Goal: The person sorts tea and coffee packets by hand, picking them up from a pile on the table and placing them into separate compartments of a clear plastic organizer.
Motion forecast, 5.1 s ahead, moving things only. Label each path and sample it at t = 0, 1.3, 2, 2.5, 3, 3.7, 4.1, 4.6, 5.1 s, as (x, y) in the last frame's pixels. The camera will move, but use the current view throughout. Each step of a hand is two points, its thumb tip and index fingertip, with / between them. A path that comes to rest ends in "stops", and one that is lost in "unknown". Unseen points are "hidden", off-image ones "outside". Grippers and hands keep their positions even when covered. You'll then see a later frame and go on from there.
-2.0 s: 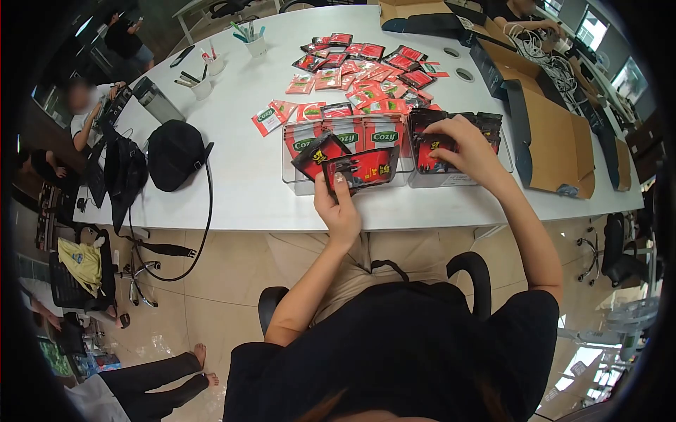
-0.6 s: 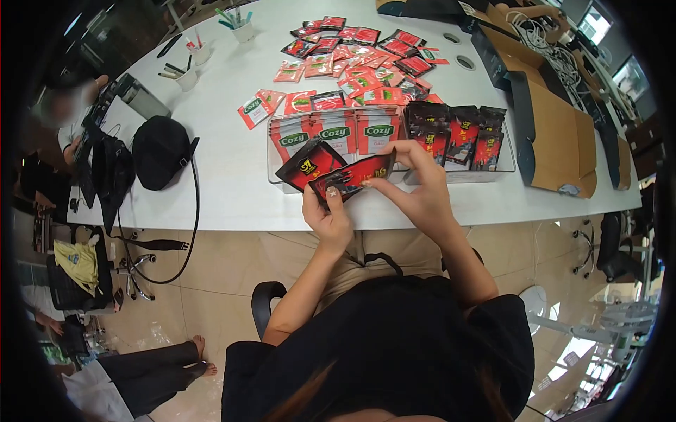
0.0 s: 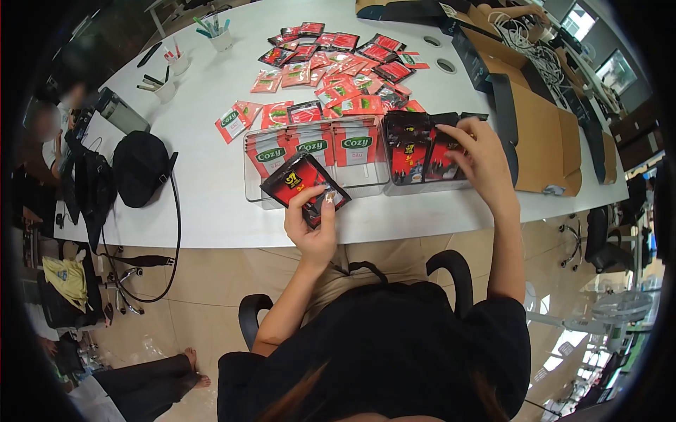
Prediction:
black and red coffee packet: (303, 187) (368, 203) (426, 130) (434, 141) (467, 145) stops
left hand: (326, 200)/(316, 188) (368, 218)/(363, 196) (377, 221)/(380, 195) (387, 246)/(401, 194) (387, 249)/(404, 196) (382, 258)/(388, 215) (147, 403)/(89, 371) (219, 121)/(210, 81) (242, 122)/(230, 106)
right hand: (457, 158)/(448, 124) (383, 222)/(364, 181) (437, 168)/(439, 112) (443, 163)/(423, 97) (472, 157)/(476, 156) (450, 175)/(449, 170) (451, 163)/(451, 148) (407, 88)/(406, 79) (308, 78)/(301, 67)

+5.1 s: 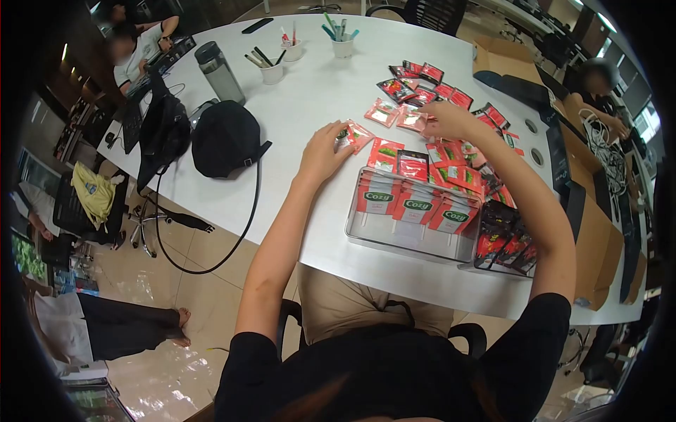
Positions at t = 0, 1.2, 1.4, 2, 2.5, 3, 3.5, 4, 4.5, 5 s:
pink Cozy tea packet: (357, 135) (339, 113) (334, 118) (329, 119) (320, 122) (327, 125) (326, 125) (337, 129) (351, 133) (351, 118)
pink Cozy tea packet: (382, 112) (379, 84) (365, 87) (337, 107) (319, 110) (331, 115) (334, 114) (347, 113) (359, 122) (415, 209)
pink Cozy tea packet: (412, 118) (387, 90) (375, 89) (357, 111) (382, 113) (382, 203) stops
left hand: (353, 147)/(345, 124) (332, 124)/(325, 95) (323, 124)/(320, 104) (325, 114)/(331, 110) (316, 117)/(314, 112) (331, 123)/(325, 116) (334, 123)/(327, 117) (346, 127)/(341, 120) (359, 139)/(357, 126) (348, 127)/(348, 117)
right hand: (428, 131)/(423, 115) (380, 106)/(372, 97) (371, 85)/(364, 80) (343, 106)/(346, 109) (379, 123)/(379, 100) (383, 218)/(387, 209) (376, 209)/(373, 176) (368, 208)/(371, 178) (364, 131)/(356, 108) (425, 217)/(430, 197)

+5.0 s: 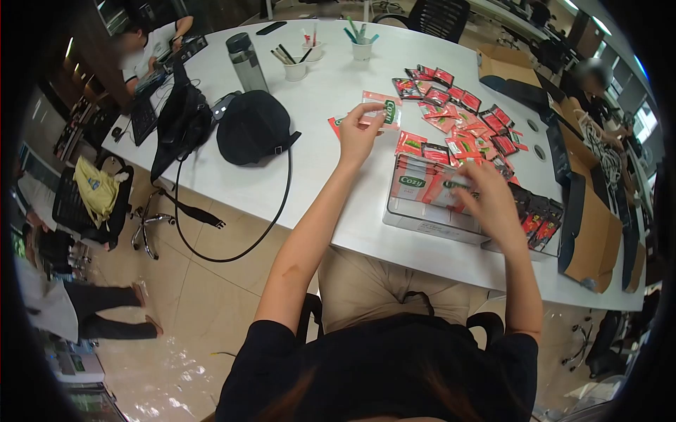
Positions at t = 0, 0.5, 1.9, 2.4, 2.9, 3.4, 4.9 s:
pink Cozy tea packet: (382, 111) (385, 112) (479, 200) (474, 207) (475, 202) (476, 201) (478, 190)
left hand: (384, 117)/(383, 108) (378, 118)/(357, 89) (404, 240)/(384, 201) (404, 232)/(394, 195) (413, 240)/(366, 180) (410, 238)/(365, 180) (413, 112)/(407, 88)
right hand: (460, 191)/(464, 174) (450, 200)/(451, 173) (485, 205)/(481, 194) (480, 201)/(485, 189) (459, 233)/(459, 225) (453, 230)/(460, 216) (457, 217)/(463, 202)

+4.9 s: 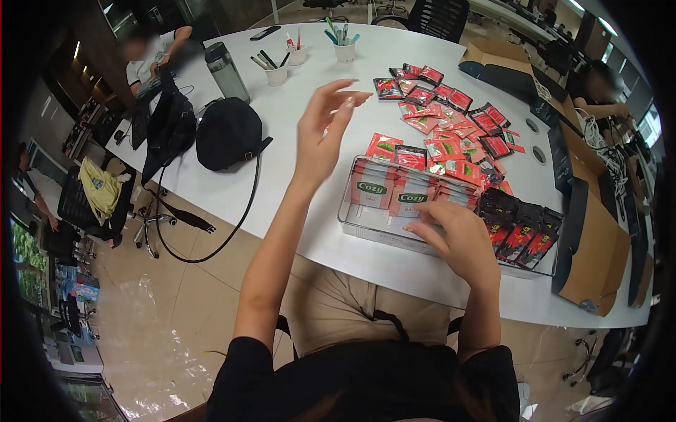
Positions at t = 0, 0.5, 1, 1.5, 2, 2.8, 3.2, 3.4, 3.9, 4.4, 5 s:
black and red coffee packet: (411, 158) (411, 158) (407, 154) (385, 125) (336, 105) (333, 104) (331, 105) (329, 104) (337, 107) stops
black and red coffee packet: (388, 89) (388, 89) (388, 89) (388, 89) (388, 89) (367, 92) (377, 100) (375, 99) (371, 94) (348, 104) (354, 112)
black and red coffee packet: (419, 96) (419, 96) (419, 96) (405, 83) (392, 71) (366, 85) (373, 88) (371, 89) (381, 65) (368, 79) (532, 189)
left hand: (351, 110)/(350, 84) (377, 161)/(386, 138) (375, 156)/(372, 134) (385, 155)/(370, 111) (342, 117)/(331, 96) (340, 115)/(329, 98) (336, 110)/(331, 102) (332, 109)/(335, 106) (332, 107)/(345, 105) (349, 114)/(353, 113) (353, 120)/(353, 119)
right hand: (411, 229)/(424, 212) (468, 197)/(468, 183) (415, 163)/(412, 137) (390, 121)/(398, 120) (382, 72)/(391, 74) (376, 104)/(367, 81) (388, 115)/(380, 87) (391, 101)/(380, 90) (373, 85)/(377, 82) (362, 84)/(361, 95) (540, 164)/(520, 169)

